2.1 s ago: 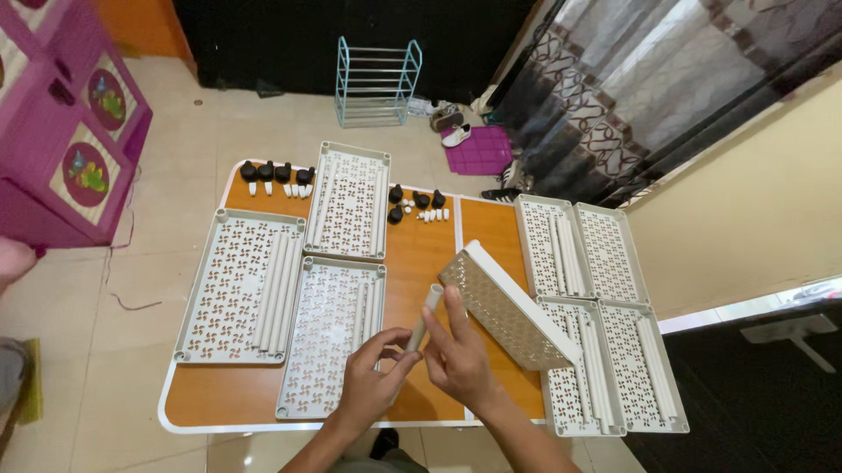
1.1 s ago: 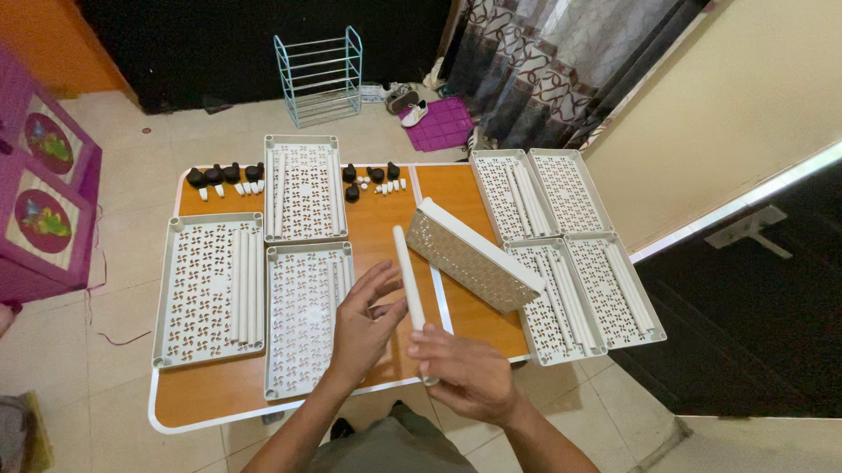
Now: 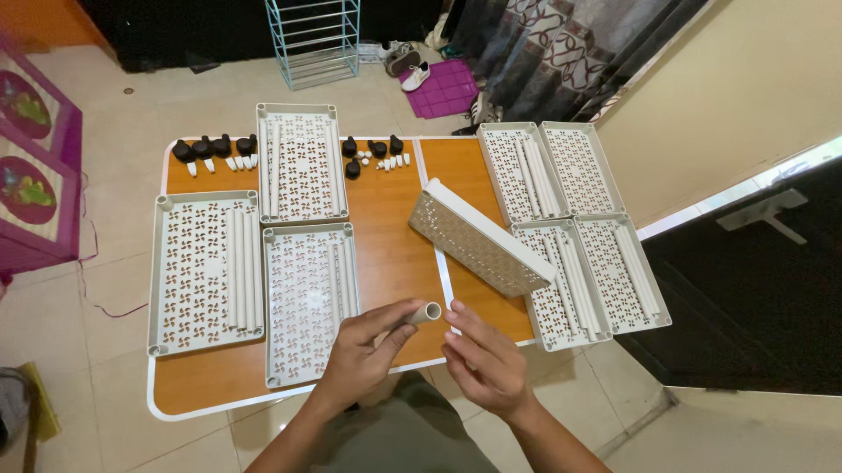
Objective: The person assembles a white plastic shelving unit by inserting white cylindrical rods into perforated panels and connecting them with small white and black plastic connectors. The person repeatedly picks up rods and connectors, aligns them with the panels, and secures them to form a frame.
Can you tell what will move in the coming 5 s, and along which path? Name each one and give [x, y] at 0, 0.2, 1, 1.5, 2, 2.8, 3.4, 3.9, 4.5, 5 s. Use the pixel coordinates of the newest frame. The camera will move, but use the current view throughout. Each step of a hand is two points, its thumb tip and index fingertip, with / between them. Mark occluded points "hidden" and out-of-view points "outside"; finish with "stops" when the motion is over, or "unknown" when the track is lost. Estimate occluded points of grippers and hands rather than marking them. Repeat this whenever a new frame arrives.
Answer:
white perforated shelf panel: [482, 239] [482, 239] [494, 238] [497, 236] [492, 236] [492, 235] [491, 240] [492, 240] [501, 243] [496, 248]
white plastic rod: [412, 318] [431, 312] [397, 247] [399, 244] [398, 254] [399, 253] [397, 217] [395, 218] [411, 204] [415, 198]
left hand: [411, 330]/[416, 302] [427, 324]/[434, 298] [422, 222]/[416, 209] [424, 223]/[419, 199] [431, 225]/[423, 209] [432, 203]/[434, 210] [443, 191]/[434, 178] [427, 201]/[430, 185] [448, 192]/[448, 178] [447, 195]/[444, 177]
right hand: [445, 344]/[449, 332] [441, 321]/[451, 285] [461, 206]/[447, 176] [457, 193]/[441, 175] [457, 193]/[442, 177] [458, 195]/[442, 179] [465, 187]/[454, 169] [462, 206]/[459, 166] [468, 202]/[470, 166] [464, 201]/[469, 168]

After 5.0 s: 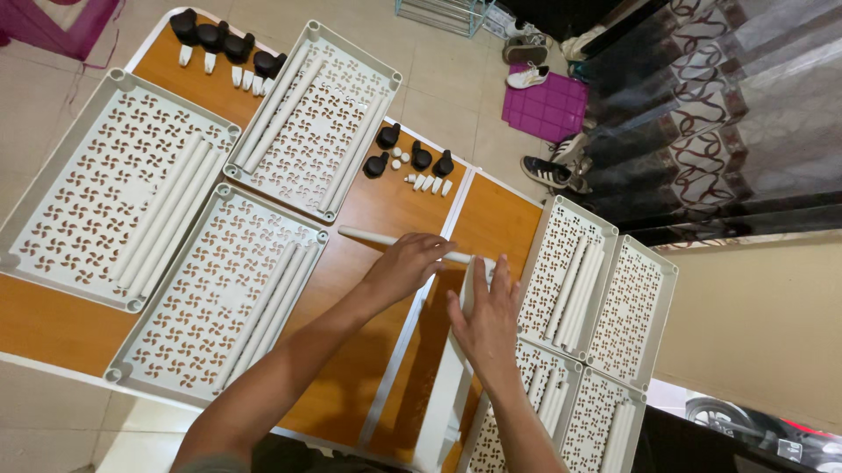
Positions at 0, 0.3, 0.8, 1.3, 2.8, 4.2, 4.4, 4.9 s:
white perforated shelf panel: [455, 368] [450, 364] [450, 364] [450, 364] [450, 364] [480, 356] [485, 354] [502, 362]
white plastic rod: [407, 244] [401, 243] [401, 243] [401, 243] [401, 243] [423, 225] [422, 226] [441, 213]
white plastic rod: [255, 317] [255, 317] [255, 317] [249, 308] [264, 398] [354, 459] [362, 462] [385, 460]
left hand: [441, 267]/[450, 244] [408, 275]/[414, 249] [265, 302]/[265, 283] [254, 327]/[252, 307] [296, 379]/[320, 358] [377, 443]/[392, 427] [381, 449]/[399, 432] [392, 452]/[421, 437]
right hand: [452, 292]/[481, 258] [431, 297]/[463, 258] [289, 331]/[303, 286] [279, 320]/[272, 282] [327, 388]/[334, 361] [431, 437]/[442, 409] [444, 432]/[450, 413] [454, 441]/[470, 422]

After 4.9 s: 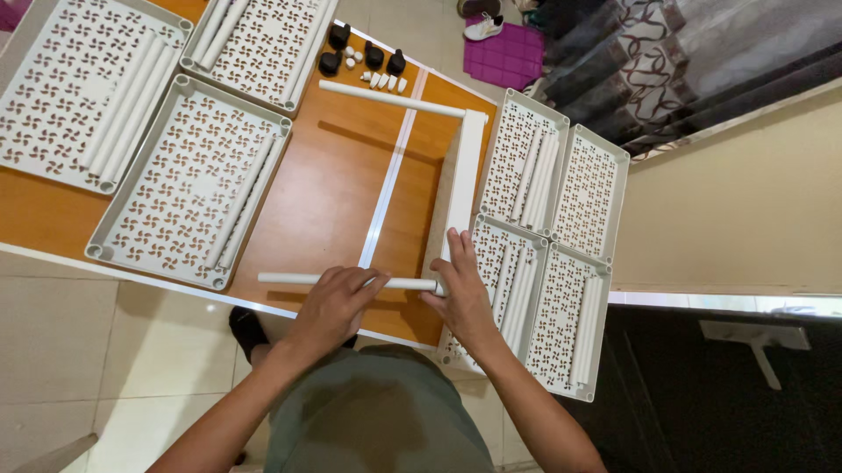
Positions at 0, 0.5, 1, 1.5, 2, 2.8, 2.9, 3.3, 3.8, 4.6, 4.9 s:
white perforated shelf panel: [455, 201] [462, 200] [460, 200] [461, 200] [463, 198] [462, 202] [461, 201] [467, 211] [431, 253] [318, 303] [335, 293]
white plastic rod: [392, 100] [391, 97] [384, 99] [382, 101] [381, 102] [386, 100] [387, 99] [399, 99] [381, 131] [291, 187] [302, 189]
white plastic rod: [347, 281] [353, 277] [356, 273] [356, 278] [353, 285] [357, 279] [356, 279] [355, 273] [315, 256] [239, 197] [257, 183]
left hand: [360, 298]/[385, 273] [379, 296]/[405, 275] [396, 298]/[425, 275] [402, 302]/[432, 282] [403, 301]/[433, 286] [419, 295]/[437, 289] [417, 303]/[429, 290] [405, 304]/[436, 282] [370, 299]/[411, 278] [321, 247]/[339, 223] [325, 237]/[364, 218]
right hand: [423, 294]/[434, 269] [422, 299]/[439, 250] [421, 297]/[454, 245] [421, 295]/[455, 246] [420, 287]/[457, 245] [415, 295]/[457, 247] [417, 300]/[456, 247] [425, 296]/[456, 253] [412, 303]/[440, 272] [288, 353]/[339, 307] [303, 353]/[347, 303]

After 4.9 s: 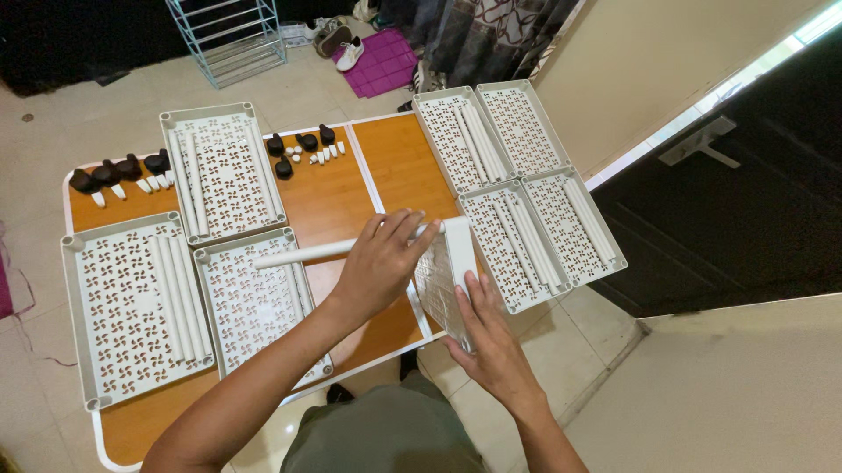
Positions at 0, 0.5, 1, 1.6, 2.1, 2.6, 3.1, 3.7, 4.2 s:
white perforated shelf panel: [447, 280] [467, 250] [478, 234] [482, 212] [476, 193] [468, 177] [461, 167] [469, 194] [467, 206]
white plastic rod: [356, 243] [368, 237] [374, 242] [376, 244] [381, 242] [378, 233] [372, 227] [395, 261] [400, 289]
white plastic rod: [350, 246] [371, 216] [387, 198] [377, 188] [364, 165] [363, 134] [379, 107] [393, 140] [386, 168]
left hand: [412, 252]/[432, 221] [476, 310]/[480, 250] [493, 283]/[503, 234] [503, 256]/[517, 210] [492, 230]/[507, 186] [495, 216]/[497, 174] [479, 214]/[486, 171] [483, 195]/[478, 152] [486, 199]/[469, 163]
right hand: [444, 342]/[456, 284] [480, 327]/[485, 256] [500, 302]/[508, 235] [514, 280]/[514, 218] [507, 240]/[508, 186] [496, 201]/[501, 152] [481, 154]/[489, 110] [466, 143]/[465, 112] [456, 149]/[452, 128]

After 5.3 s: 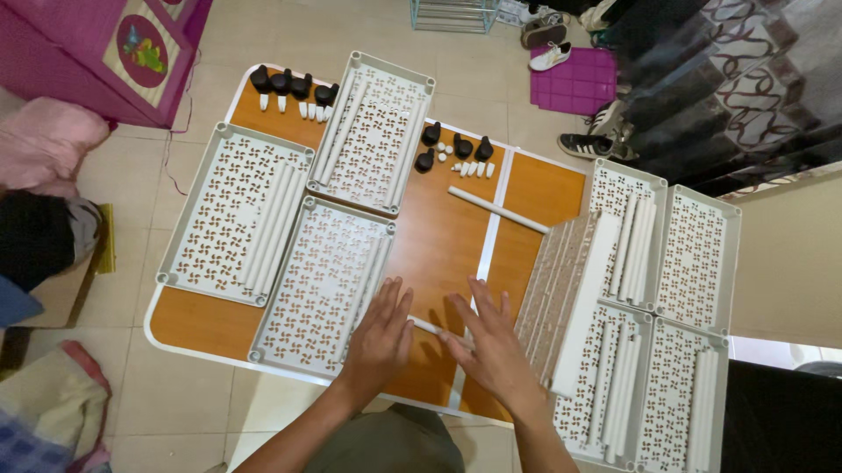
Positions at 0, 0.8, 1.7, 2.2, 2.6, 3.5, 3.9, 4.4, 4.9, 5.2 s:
white perforated shelf panel: [568, 304] [568, 304] [568, 304] [568, 304] [568, 304] [568, 304] [568, 304] [601, 321] [589, 345] [588, 352]
white plastic rod: [358, 297] [358, 297] [348, 291] [352, 324] [376, 338] [447, 410] [491, 408] [555, 278] [553, 238] [551, 238]
left hand: [408, 322]/[408, 290] [356, 319]/[352, 293] [326, 311]/[325, 292] [347, 328]/[357, 305] [364, 337]/[377, 322] [437, 365]/[453, 354] [490, 395]/[507, 372] [569, 289]/[591, 267] [568, 253]/[591, 236] [558, 256]/[588, 239]
right hand: [443, 336]/[454, 295] [363, 299]/[365, 276] [366, 297]/[351, 277] [391, 331]/[379, 304] [443, 350]/[432, 327] [419, 437]/[439, 415] [480, 414]/[498, 398] [637, 320]/[658, 293] [640, 281]/[656, 250] [640, 284]/[645, 251]

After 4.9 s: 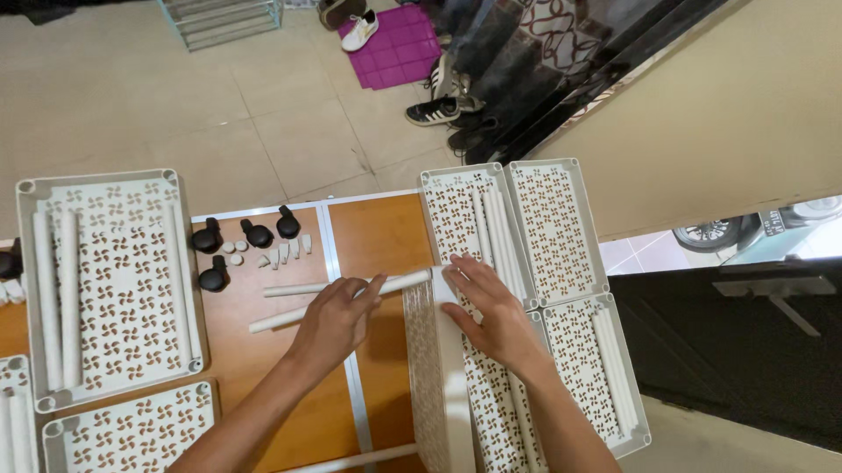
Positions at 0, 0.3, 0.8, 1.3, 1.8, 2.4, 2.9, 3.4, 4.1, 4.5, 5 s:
white perforated shelf panel: [439, 374] [442, 379] [442, 374] [442, 375] [440, 379] [438, 375] [424, 399] [421, 371] stops
white plastic rod: [341, 302] [340, 302] [332, 296] [335, 293] [331, 296] [330, 292] [316, 281] stops
left hand: [370, 305]/[384, 276] [362, 311]/[384, 279] [363, 312]/[385, 273] [365, 309]/[386, 271] [363, 309]/[385, 277] [366, 305]/[387, 273] [333, 370]/[354, 327] outside outside outside outside/[208, 462]
right hand: [445, 309]/[447, 270] [449, 308]/[444, 267] [456, 310]/[445, 274] [451, 311]/[445, 282] [452, 312]/[446, 285] [450, 306]/[437, 281] [414, 357]/[406, 309] outside outside outside outside/[191, 451]

